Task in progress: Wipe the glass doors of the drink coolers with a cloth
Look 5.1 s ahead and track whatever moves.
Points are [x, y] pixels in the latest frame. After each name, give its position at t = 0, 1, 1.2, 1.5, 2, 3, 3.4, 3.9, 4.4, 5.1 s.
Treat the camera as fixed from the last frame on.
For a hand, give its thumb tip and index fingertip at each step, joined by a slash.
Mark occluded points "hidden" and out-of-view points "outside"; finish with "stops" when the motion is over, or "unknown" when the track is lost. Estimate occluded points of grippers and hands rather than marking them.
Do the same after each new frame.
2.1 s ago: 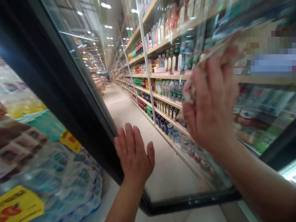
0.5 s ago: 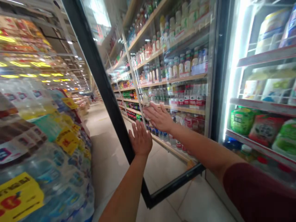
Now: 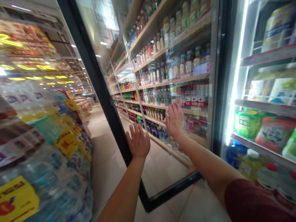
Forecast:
crumpled beige cloth: [173, 111] [163, 130] [172, 118] [166, 103] [162, 113] [200, 118] [179, 97] [177, 96] [163, 94] [188, 111]
right hand: [163, 119]/[163, 108] [164, 134]/[156, 128] [165, 127]/[162, 118] [157, 113]/[156, 101] [165, 115]/[162, 104] [197, 111]/[199, 105] [174, 105]/[175, 95] [170, 103]/[171, 93] [157, 103]/[156, 92] [180, 115]/[182, 106]

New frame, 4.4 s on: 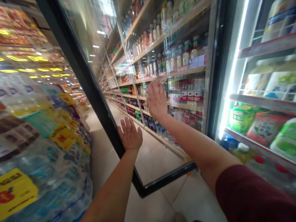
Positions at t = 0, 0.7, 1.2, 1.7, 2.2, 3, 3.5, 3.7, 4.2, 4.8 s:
crumpled beige cloth: [156, 89] [182, 106] [171, 106] [159, 74] [171, 87] [171, 81] [172, 107] [136, 139] [167, 110] [144, 94]
left hand: [139, 127]/[131, 119] [139, 127]/[131, 119] [139, 128]/[130, 119] [139, 128]/[131, 119] [137, 95]/[131, 77] [135, 87]/[127, 69] [132, 98]/[127, 79] [132, 97]/[127, 80] [132, 97]/[127, 80] [142, 106]/[144, 95]
right hand: [151, 98]/[149, 86] [174, 110]/[177, 101] [169, 111]/[169, 101] [151, 84]/[150, 70] [165, 98]/[164, 86] [165, 85]/[166, 72] [162, 118]/[160, 107] [147, 142]/[136, 138] [162, 119]/[158, 110] [148, 100]/[151, 79]

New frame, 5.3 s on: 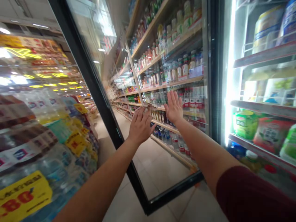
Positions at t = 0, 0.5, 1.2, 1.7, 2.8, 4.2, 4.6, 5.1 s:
crumpled beige cloth: [145, 112] [146, 120] [138, 121] [129, 112] [128, 109] [149, 124] [151, 121] [137, 107]
left hand: [151, 121]/[152, 115] [150, 123]/[158, 115] [142, 125]/[144, 113] [140, 122]/[138, 111] [139, 119]/[137, 107] [148, 125]/[153, 114] [148, 123]/[154, 112] [144, 119]/[146, 106]

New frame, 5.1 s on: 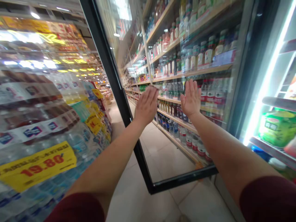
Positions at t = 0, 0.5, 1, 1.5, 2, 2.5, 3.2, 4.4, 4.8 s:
crumpled beige cloth: [151, 94] [148, 92] [162, 111] [150, 96] [150, 98] [155, 104] [159, 111] [155, 107] [154, 96]
left hand: [157, 107]/[161, 93] [156, 105]/[159, 92] [159, 112]/[166, 101] [157, 109]/[160, 95] [156, 109]/[160, 95] [158, 110]/[164, 98] [160, 115]/[166, 104] [159, 115]/[161, 104] [158, 103]/[160, 91]

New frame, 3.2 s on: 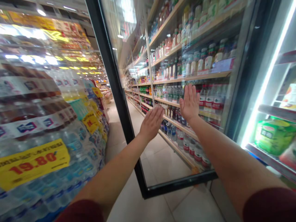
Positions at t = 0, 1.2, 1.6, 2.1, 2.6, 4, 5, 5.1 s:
crumpled beige cloth: [157, 113] [153, 109] [152, 98] [144, 87] [151, 95] [174, 96] [181, 96] [205, 91]
left hand: [158, 117]/[164, 107] [157, 117]/[160, 106] [157, 105]/[159, 93] [154, 103]/[156, 88] [156, 105]/[159, 92] [153, 105]/[151, 90] stops
right hand: [181, 98]/[185, 86] [181, 98]/[185, 86] [181, 99]/[185, 86] [181, 99]/[185, 86] [181, 99]/[185, 87] [169, 106]/[167, 92] [178, 100]/[175, 90] [190, 94]/[192, 85]

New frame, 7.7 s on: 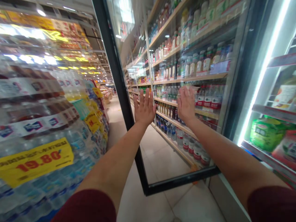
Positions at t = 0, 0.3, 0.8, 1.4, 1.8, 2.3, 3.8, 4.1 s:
crumpled beige cloth: [188, 94] [188, 84] [174, 80] [193, 97] [191, 104] [191, 104] [191, 102] [184, 113]
right hand: [181, 99]/[181, 89] [177, 88]/[178, 77] [171, 84]/[169, 73] [185, 101]/[187, 91] [185, 108]/[185, 99] [185, 108]/[185, 98] [185, 107]/[184, 97] [181, 115]/[178, 107]

